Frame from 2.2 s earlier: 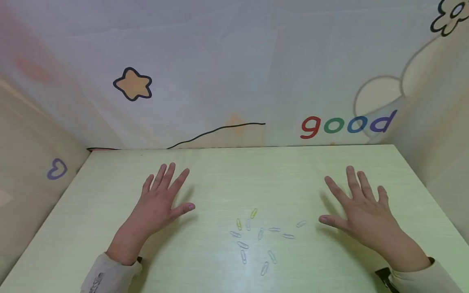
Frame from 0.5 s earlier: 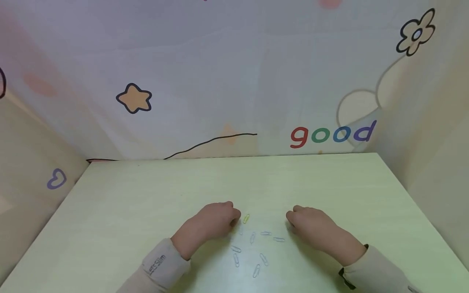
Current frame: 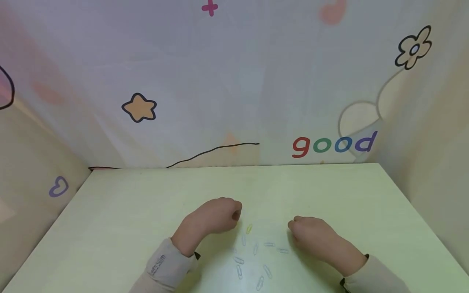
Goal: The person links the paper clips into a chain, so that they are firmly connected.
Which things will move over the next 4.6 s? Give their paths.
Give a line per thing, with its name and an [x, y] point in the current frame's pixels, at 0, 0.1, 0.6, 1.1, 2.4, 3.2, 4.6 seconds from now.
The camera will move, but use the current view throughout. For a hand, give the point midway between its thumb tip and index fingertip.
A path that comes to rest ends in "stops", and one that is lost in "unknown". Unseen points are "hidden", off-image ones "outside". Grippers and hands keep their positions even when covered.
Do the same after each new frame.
yellow paper clip: hidden hidden [242, 207] [254, 204] [256, 208] [255, 205] hidden
white paper clip: hidden hidden [266, 206] [267, 200] [261, 212] [264, 212] [257, 216]
left hand: [235, 215] [234, 213] [236, 207] [247, 207] [250, 208] [250, 204] [259, 218]
right hand: [296, 229] [295, 228] [267, 206] [266, 201] [263, 214] [267, 214] [270, 213]

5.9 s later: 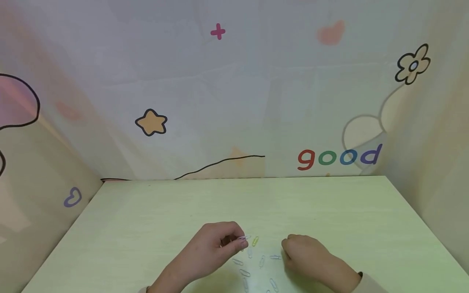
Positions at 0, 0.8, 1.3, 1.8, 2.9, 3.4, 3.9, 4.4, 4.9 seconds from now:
white paper clip: [245, 238] [250, 230] [260, 235] [266, 234] [266, 235] [266, 234] [267, 235] stops
left hand: [248, 239] [253, 229] [258, 233] [260, 233] [257, 234] [257, 236] [256, 235] [256, 237] [263, 238]
right hand: [289, 249] [280, 243] [277, 228] [276, 227] [275, 225] [275, 225] stops

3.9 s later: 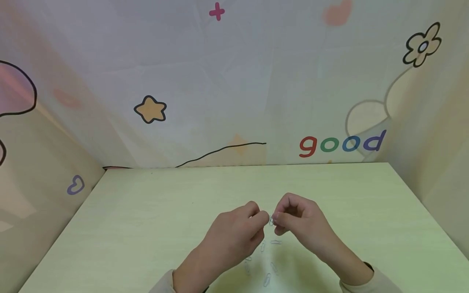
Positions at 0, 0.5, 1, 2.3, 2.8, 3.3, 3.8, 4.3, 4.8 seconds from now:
left hand: [256, 222] [256, 224] [264, 225] [264, 216] stops
right hand: [274, 211] [276, 210] [275, 209] [273, 221] [277, 231] [280, 230] [280, 232] [280, 227] [279, 228]

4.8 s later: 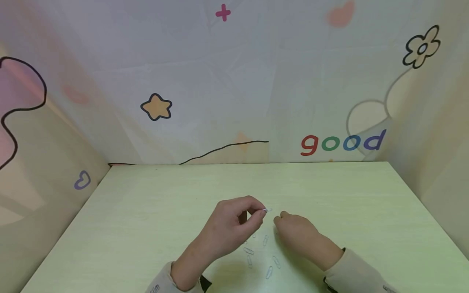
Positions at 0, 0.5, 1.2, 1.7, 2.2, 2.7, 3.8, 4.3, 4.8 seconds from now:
white paper clip: hidden hidden [272, 232] [271, 216] [269, 216] [271, 213] [278, 209] [272, 207] [273, 209]
right hand: [281, 224] [282, 225] [275, 226] [269, 210] [270, 212] [273, 210] [281, 207] [274, 205] [277, 204]

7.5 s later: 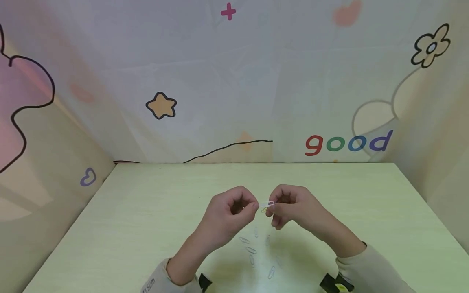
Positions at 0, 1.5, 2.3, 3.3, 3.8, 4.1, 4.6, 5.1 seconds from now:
yellow paper clip: hidden hidden [267, 226] [248, 227] [241, 226] [237, 226] [230, 225] [240, 216]
yellow paper clip: [265, 209] [272, 202] [270, 201] [266, 207] [257, 196] stops
left hand: [258, 204] [257, 207] [263, 203] [259, 210] [251, 200] stops
right hand: [270, 204] [278, 199] [276, 198] [274, 202] [268, 213] [269, 225] [269, 232] [270, 233]

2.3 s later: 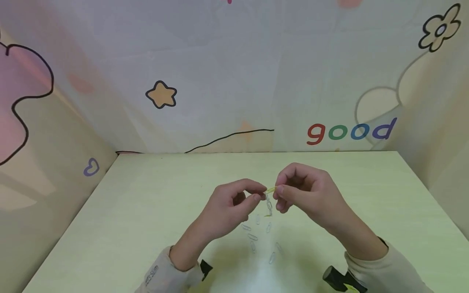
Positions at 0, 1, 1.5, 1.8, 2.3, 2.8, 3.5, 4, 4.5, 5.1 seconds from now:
yellow paper clip: [267, 215] [249, 216] [242, 215] [238, 215] [231, 214] [241, 205] [239, 206] [242, 210] hidden hidden
yellow paper clip: [270, 190] [267, 196] [257, 185] [252, 182] [253, 183] [255, 185] [255, 185] [260, 189] [262, 191] [264, 193]
white paper clip: [268, 228] [268, 228] [268, 228] [268, 228] hidden hidden [272, 209] [282, 188] [275, 184] [270, 189]
left hand: [264, 192] [260, 199] [251, 189] [248, 187] [248, 188] [249, 189] [251, 188] [255, 192] [256, 195] [258, 198]
right hand: [277, 188] [274, 191] [269, 202] [270, 214] [270, 221] [271, 222] [271, 210] [279, 192] [274, 187] [269, 192]

